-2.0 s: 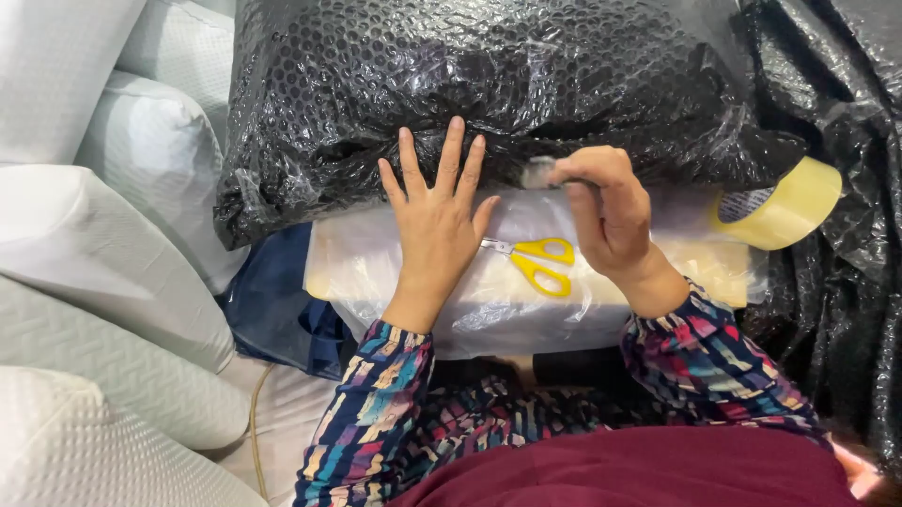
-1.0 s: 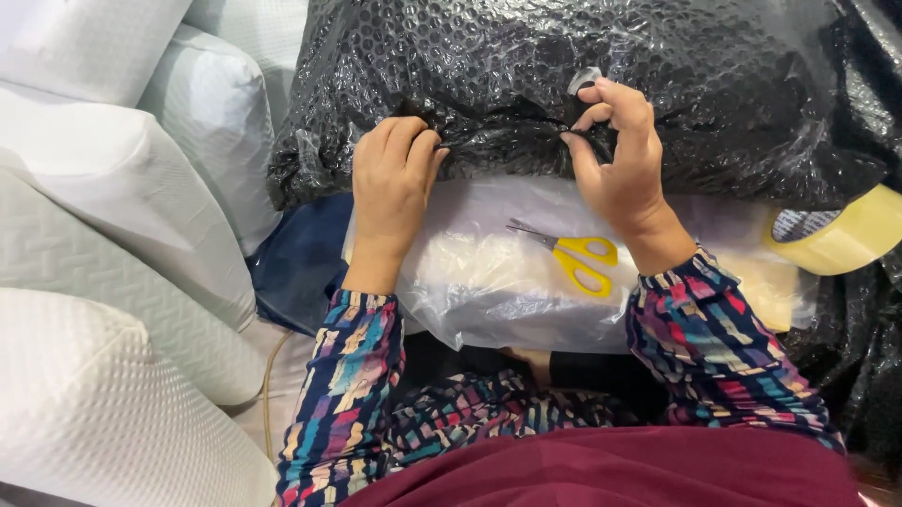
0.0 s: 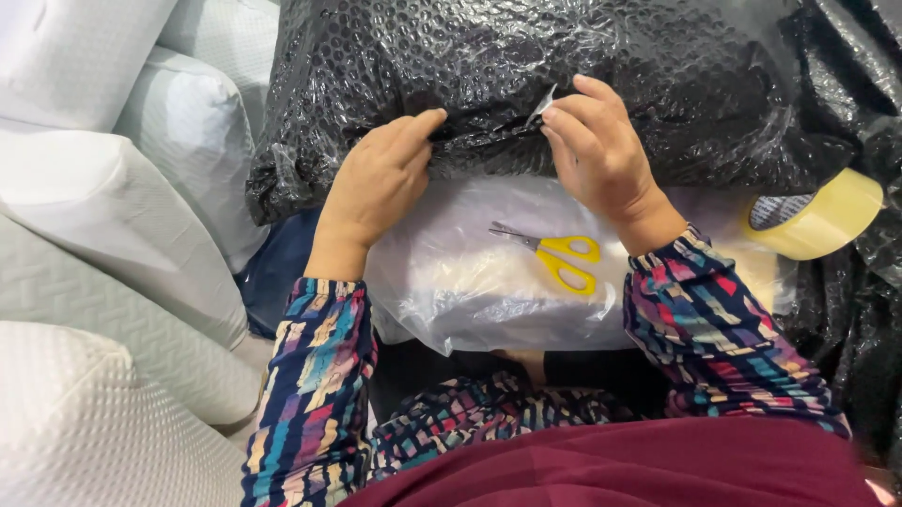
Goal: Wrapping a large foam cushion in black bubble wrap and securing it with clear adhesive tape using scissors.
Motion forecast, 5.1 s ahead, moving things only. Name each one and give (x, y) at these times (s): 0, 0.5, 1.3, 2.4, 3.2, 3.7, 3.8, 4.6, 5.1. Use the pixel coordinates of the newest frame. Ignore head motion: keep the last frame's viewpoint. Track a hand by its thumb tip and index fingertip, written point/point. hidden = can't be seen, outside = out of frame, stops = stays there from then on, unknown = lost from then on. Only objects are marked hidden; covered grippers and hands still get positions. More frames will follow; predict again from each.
small strip of clear tape: (544, 103) (557, 76) (541, 94) (504, 117) (465, 132) (467, 129) (467, 127) (471, 116) (467, 118)
left hand: (419, 149)/(439, 116) (414, 142)/(437, 121) (451, 122)/(442, 128) (453, 113)/(443, 129) (451, 114)/(439, 129) (452, 114)/(440, 129) (453, 115)/(441, 128) (451, 120)/(455, 104) (459, 122)/(452, 103)
right hand: (555, 119)/(549, 117) (550, 115)/(572, 76) (548, 131)/(542, 94) (512, 115)/(521, 106) (480, 123)/(484, 119) (482, 125)/(501, 92) (481, 126)/(499, 109) (473, 133)/(486, 103) (474, 139)/(484, 97)

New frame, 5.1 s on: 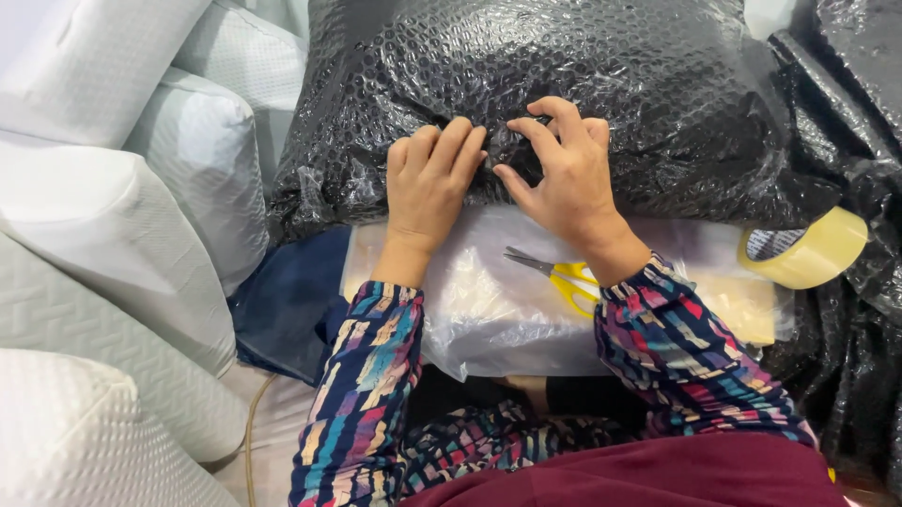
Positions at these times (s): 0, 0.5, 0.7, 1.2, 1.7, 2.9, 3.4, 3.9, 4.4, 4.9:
small strip of clear tape: (495, 144) (483, 131) (475, 118) (467, 118) (467, 118) (504, 121) (502, 146) stops
left hand: (486, 147)/(480, 129) (480, 142)/(467, 122) (479, 141)/(467, 122) (478, 141)/(462, 134) (477, 140)/(461, 133) (482, 143)/(460, 141) (476, 142)/(464, 136) (584, 156)/(575, 147) (666, 169)/(677, 175) (683, 178)/(677, 158)
right hand: (499, 164)/(512, 125) (492, 111)/(497, 105) (485, 98)/(496, 112) (473, 109)/(486, 107) (473, 102)/(489, 116) (532, 87)/(521, 89) (650, 150)/(656, 133) (690, 167)/(699, 171) (706, 158)/(706, 168) (861, 223)/outside

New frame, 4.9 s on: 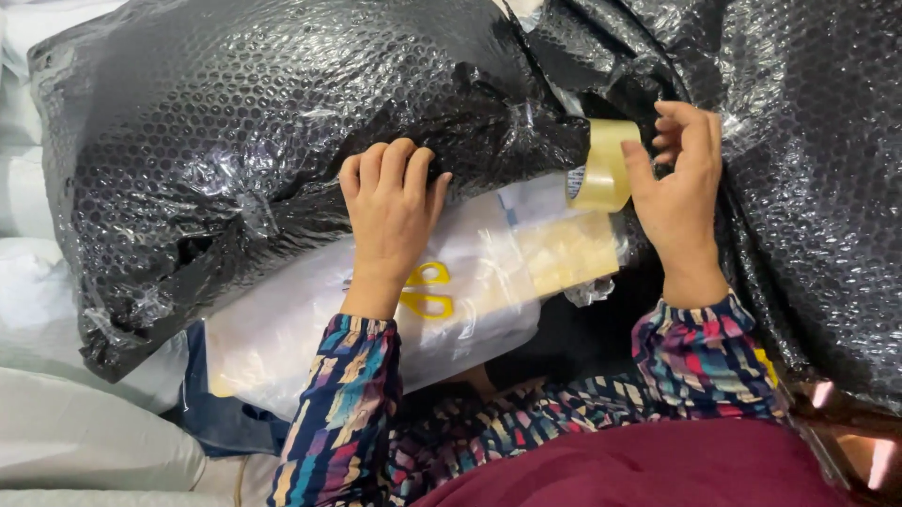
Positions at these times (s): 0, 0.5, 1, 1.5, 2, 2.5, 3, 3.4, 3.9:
roll of clear yellowish tape: (603, 165) (620, 179) (520, 228) (492, 236) (489, 238) (491, 236) (496, 244) (458, 285) (320, 329)
left hand: (444, 167)/(426, 152) (436, 148)/(435, 132) (503, 249)/(477, 194) (484, 251)/(470, 211) (484, 255)/(472, 223) (504, 269)/(476, 211) (512, 283)/(483, 220) (446, 273)/(425, 228) (297, 311)/(275, 300)
right hand: (629, 141)/(662, 107) (627, 196)/(661, 145) (535, 249)/(546, 195) (505, 239)/(503, 216) (503, 229)/(507, 228) (499, 220)/(504, 222) (510, 206)/(511, 211) (457, 237)/(460, 242) (311, 297)/(308, 296)

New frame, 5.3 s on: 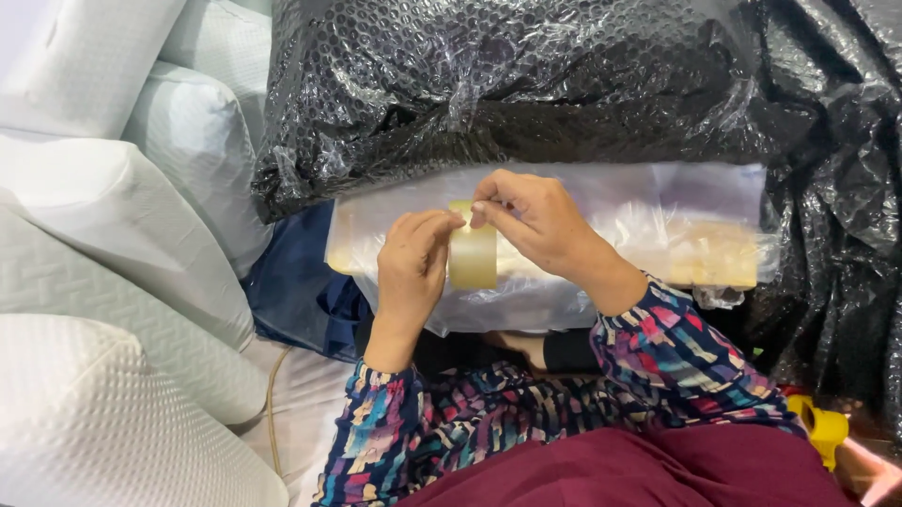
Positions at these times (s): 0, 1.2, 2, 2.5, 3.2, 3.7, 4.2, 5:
yellow-handled scissors: (548, 226) (548, 226) (548, 226) (544, 234) (561, 234) (573, 228) (594, 226) (574, 225)
left hand: (447, 225)/(462, 223) (449, 224)/(449, 225) (461, 216)/(475, 209) (480, 227)/(478, 207) (485, 222)/(485, 198) stops
right hand: (481, 204)/(474, 209) (464, 193)/(458, 199) (491, 213)/(476, 161) (568, 252)/(575, 242) (587, 243)/(573, 226) (594, 240)/(576, 216) (596, 262)/(582, 220) (577, 261)/(552, 220)

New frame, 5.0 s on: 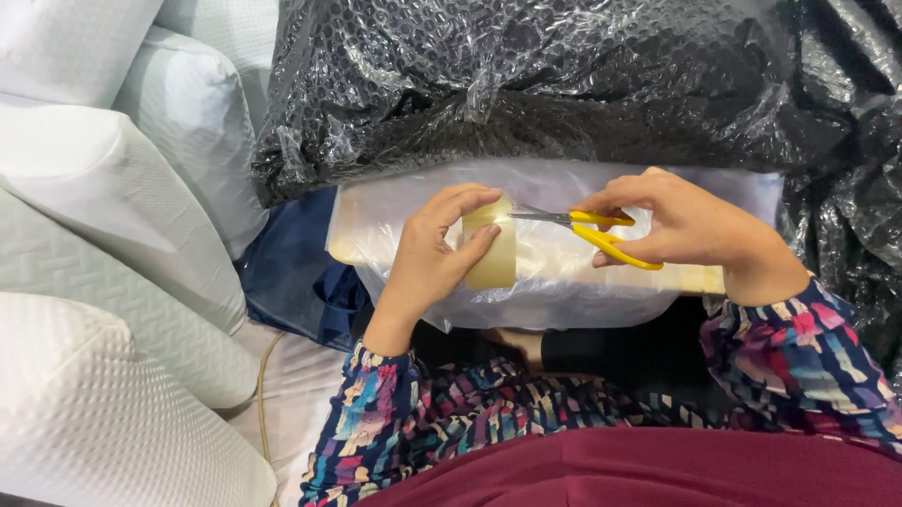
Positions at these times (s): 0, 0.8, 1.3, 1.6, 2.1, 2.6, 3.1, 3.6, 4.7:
yellow-handled scissors: (589, 230) (572, 229) (573, 226) (572, 225) (571, 225) (571, 224) (567, 228) (574, 227) (561, 227)
right hand: (590, 267)/(567, 223) (574, 254)/(554, 220) (579, 246)/(554, 216) (584, 246)/(561, 219) (582, 242)/(563, 222) (580, 244)/(561, 220) (576, 257)/(555, 220) (583, 256)/(562, 218) (570, 250)/(551, 222)

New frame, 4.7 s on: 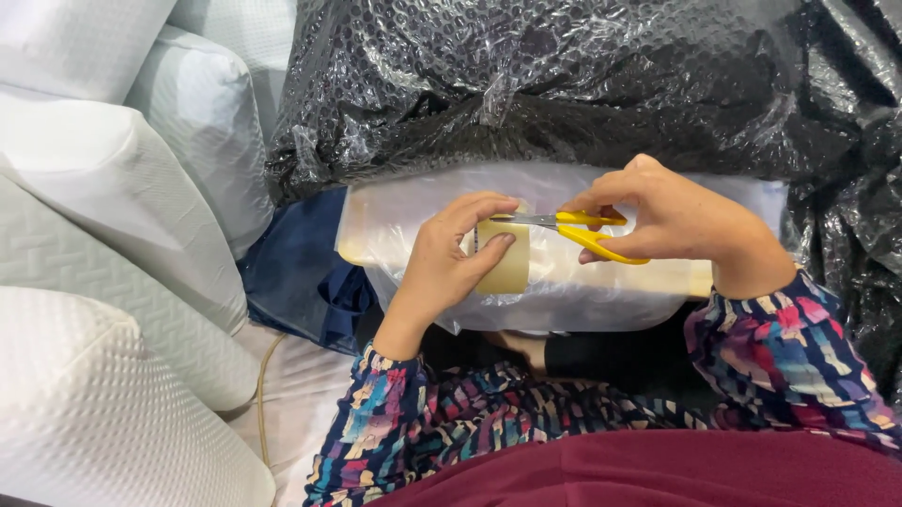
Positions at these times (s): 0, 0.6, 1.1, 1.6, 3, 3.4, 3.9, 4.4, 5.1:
roll of clear yellowish tape: (502, 251) (501, 251) (501, 250) (502, 248) (535, 245) (696, 240) (763, 229) (764, 223) (781, 226)
small strip of clear tape: hidden hidden hidden hidden (528, 155) (756, 130) (819, 110) (807, 105) (789, 128)
left hand: (505, 236)/(517, 206) (511, 235)/(515, 202) (511, 233)/(512, 201) (512, 233)/(514, 201) (540, 231)/(526, 167) (720, 212)/(745, 136) (767, 196)/(806, 111) (768, 183)/(796, 103) (752, 189)/(781, 125)
right hand: (582, 251)/(562, 223) (565, 263)/(543, 217) (567, 258)/(544, 214) (573, 254)/(552, 217) (560, 279)/(554, 257) (667, 279)/(670, 252) (759, 244)/(757, 218) (784, 232)/(782, 198) (809, 247)/(823, 201)

